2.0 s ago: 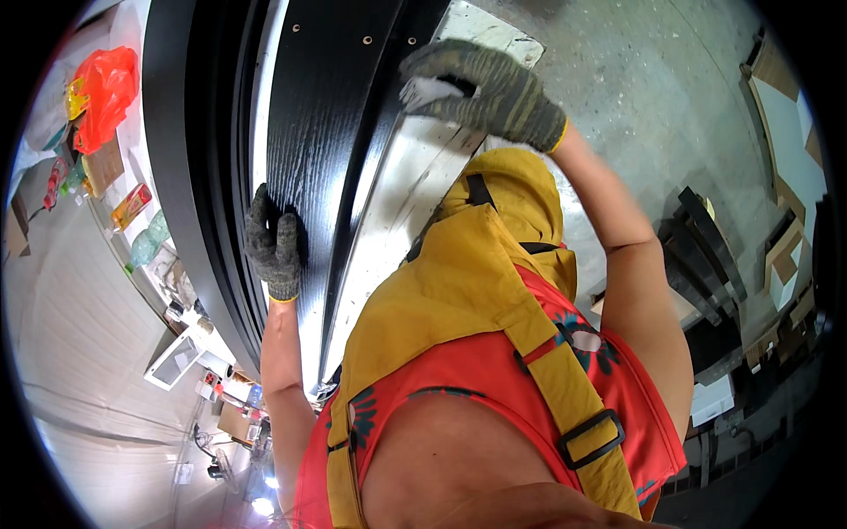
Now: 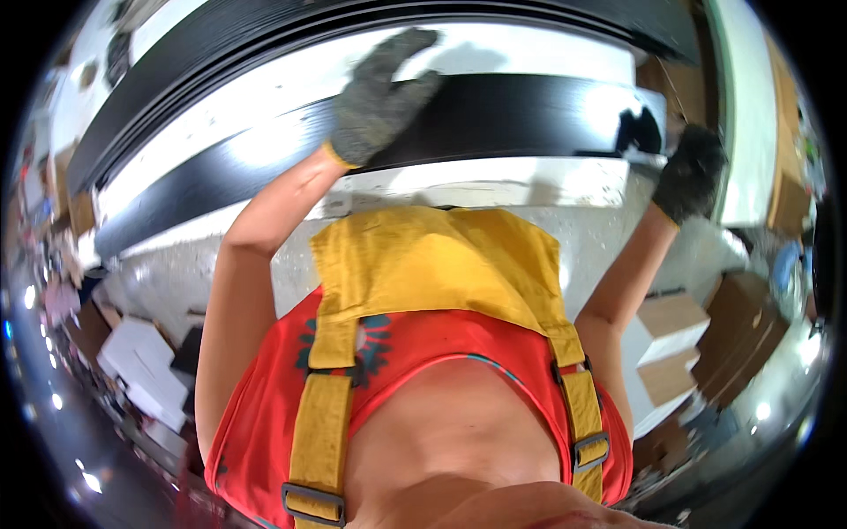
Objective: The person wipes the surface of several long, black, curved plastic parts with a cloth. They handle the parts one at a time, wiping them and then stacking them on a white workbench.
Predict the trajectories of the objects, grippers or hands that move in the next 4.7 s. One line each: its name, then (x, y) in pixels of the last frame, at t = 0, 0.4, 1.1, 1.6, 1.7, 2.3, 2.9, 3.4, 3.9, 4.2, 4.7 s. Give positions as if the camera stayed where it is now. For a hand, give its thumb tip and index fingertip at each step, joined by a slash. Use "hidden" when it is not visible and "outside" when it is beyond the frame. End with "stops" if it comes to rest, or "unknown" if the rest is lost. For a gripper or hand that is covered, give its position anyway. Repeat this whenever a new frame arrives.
gray and white cloth: hidden hidden hidden hidden (99, 267) (99, 267) (99, 267) (99, 267) (99, 267) (100, 257) (113, 250)
left hand: (438, 82)/(438, 42) (449, 126)/(462, 81) (410, 91)/(420, 61) (433, 96)/(442, 68) (435, 95)/(445, 67) (448, 85)/(462, 58) (365, 73)/(375, 48) (203, 175)/(186, 157) (136, 272)/(125, 283) (117, 256)/(110, 258) (122, 234)/(117, 236)
right hand: (715, 164)/(710, 152) (623, 69)/(627, 63) outside outside outside (159, 48)/(137, 50) (337, 196)/(328, 183) (371, 167)/(358, 161) (248, 181)/(237, 177) (202, 217)/(191, 217) (217, 226)/(210, 221)

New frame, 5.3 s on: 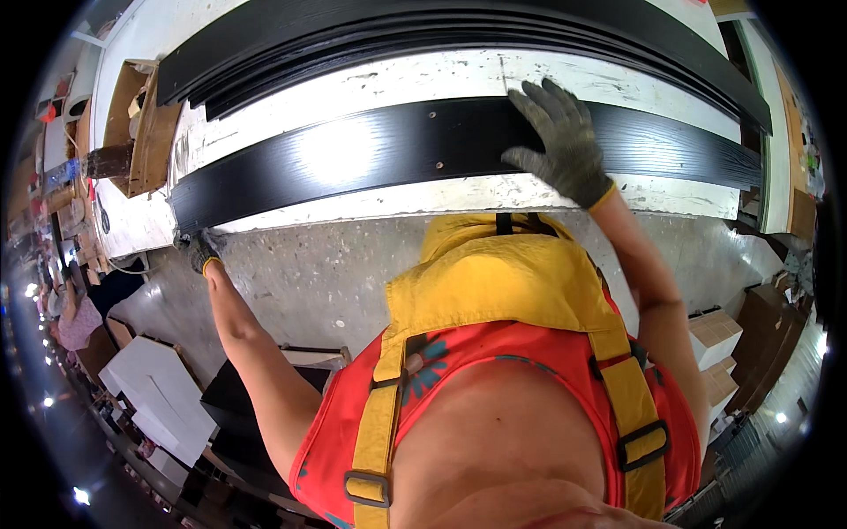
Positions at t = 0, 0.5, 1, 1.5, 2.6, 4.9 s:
gray and white cloth: (199, 242) (124, 268) (370, 132) (479, 124) (669, 130) outside
left hand: (188, 232)/(184, 236) (125, 275)/(115, 269) (312, 212)/(291, 187) (378, 122)/(369, 93) (374, 134)/(367, 107) (364, 141)/(361, 121)
right hand: (510, 148)/(515, 96) (534, 110)/(520, 90) (382, 203)/(374, 110) (485, 137)/(469, 99) (679, 135)/(674, 119) unknown

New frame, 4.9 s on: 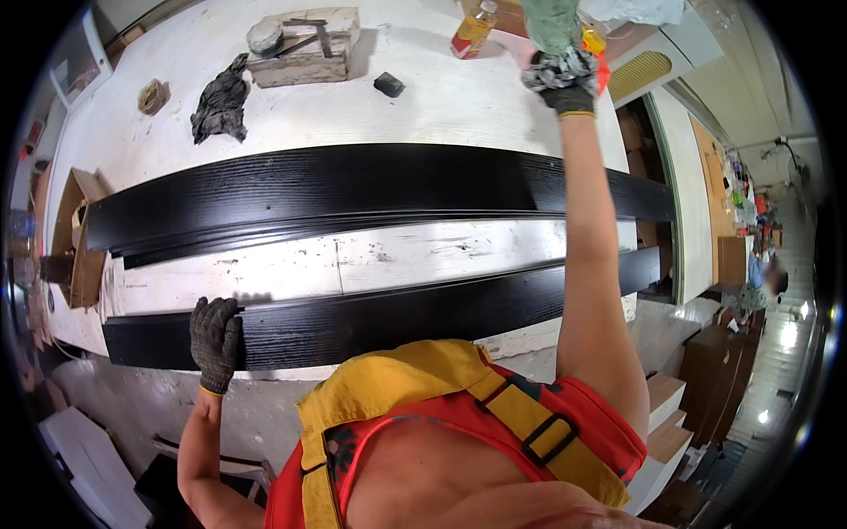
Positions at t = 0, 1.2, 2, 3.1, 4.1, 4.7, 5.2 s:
gray and white cloth: (559, 71) (385, 329) (492, 301) (531, 303) (521, 298) (511, 318) (464, 315)
left hand: (233, 322)/(230, 305) (235, 316)/(235, 294) (230, 311)/(229, 289) (353, 348)/(354, 286) (352, 348)/(362, 283) (349, 347)/(359, 282) (349, 341)/(354, 286)
right hand: (574, 43)/(559, 47) (385, 323)/(369, 298) (482, 295)/(483, 274) (514, 289)/(512, 270) (520, 278)/(518, 264) (508, 311)/(503, 297) (427, 312)/(429, 284)

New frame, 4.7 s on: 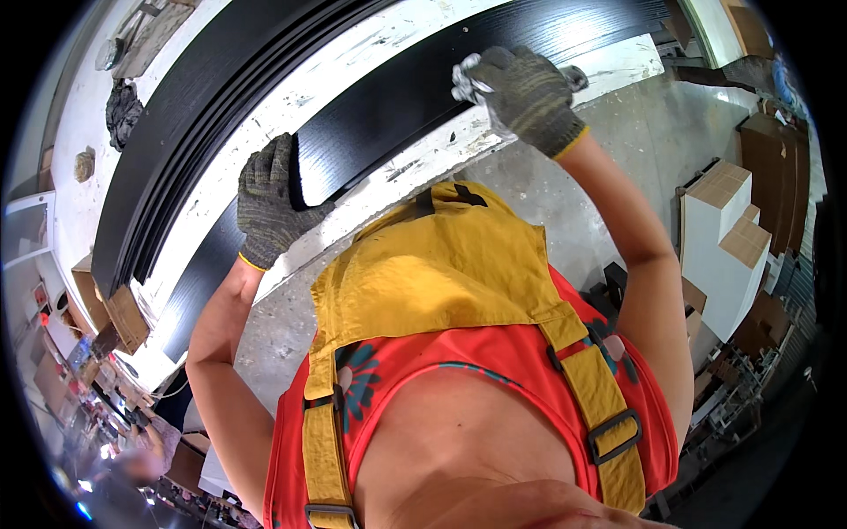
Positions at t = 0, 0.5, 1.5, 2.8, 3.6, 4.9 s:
gray and white cloth: (492, 90) (419, 107) (558, 32) (562, 38) (608, 69) (461, 137)
left hand: (327, 206)/(289, 135) (324, 199)/(286, 143) (304, 211)/(266, 157) (311, 212)/(268, 156) (309, 212)/(268, 151) (322, 205)/(284, 141)
right hand: (484, 83)/(468, 69) (369, 122)/(357, 93) (531, 22)/outside (567, 17)/(578, 8) (603, 53)/(605, 46) (484, 125)/(484, 98)

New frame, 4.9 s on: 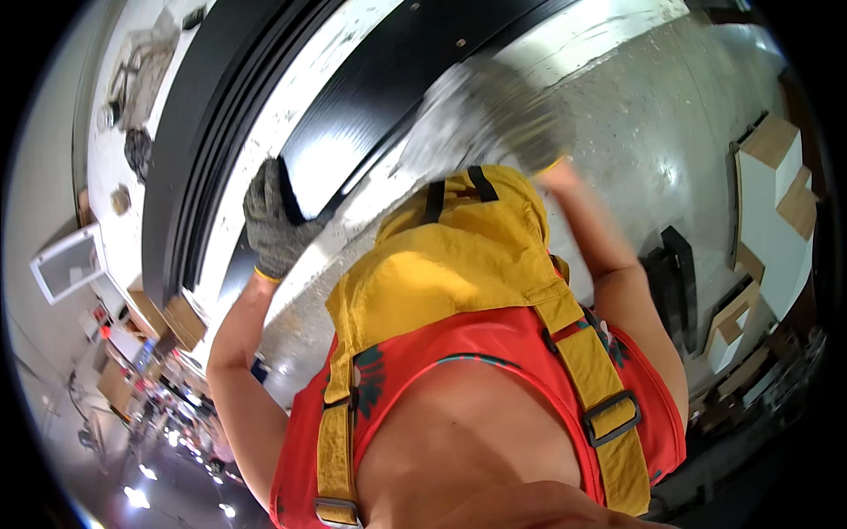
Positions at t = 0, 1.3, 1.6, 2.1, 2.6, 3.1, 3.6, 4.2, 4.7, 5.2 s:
stack of long black boards: (355, 119) (355, 119) (355, 119) (355, 119) (355, 119) (355, 119) (355, 119) (355, 119) (385, 71) (390, 43)
gray and white cloth: (457, 119) outside (330, 176) outside (339, 127) (169, 73) (150, 138) (150, 138) (150, 138) hidden
left hand: (330, 207)/(276, 160) (252, 254)/(220, 258) (254, 251)/(224, 247) (240, 273)/(217, 269) (240, 280)/(219, 275) (236, 280)/(220, 275) (254, 249)/(226, 245) (279, 239)/(251, 220) (354, 113)/(327, 72) outside
right hand: (481, 101)/(473, 72) outside (284, 250)/(262, 233) (425, 17)/outside (286, 179)/(257, 180) (112, 124)/(94, 121) (275, 159)/(251, 156) (298, 161)/(285, 137) (550, 45)/(556, 22) outside

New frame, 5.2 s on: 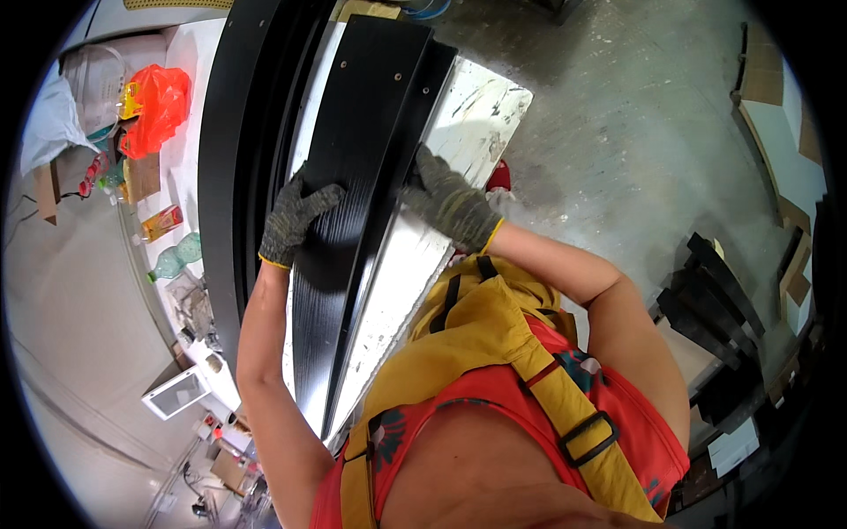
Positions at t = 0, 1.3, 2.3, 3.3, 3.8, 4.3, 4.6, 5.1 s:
stack of long black boards: (333, 251) (382, 265) (408, 236) (391, 231) (398, 206) (396, 210) (399, 205) (387, 236)
left hand: (341, 193)/(333, 168) (407, 217)/(369, 168) (425, 176)/(390, 137) (441, 188)/(368, 126) (461, 203)/(381, 101) (454, 196)/(383, 100) (454, 192)/(385, 95) (433, 174)/(367, 125)
right hand: (397, 197)/(418, 154) (504, 207)/(484, 199) (494, 159)/(487, 73) (481, 140)/(467, 84) (499, 142)/(489, 64) (496, 144)/(484, 71) (497, 145)/(481, 74) (484, 126)/(477, 73)

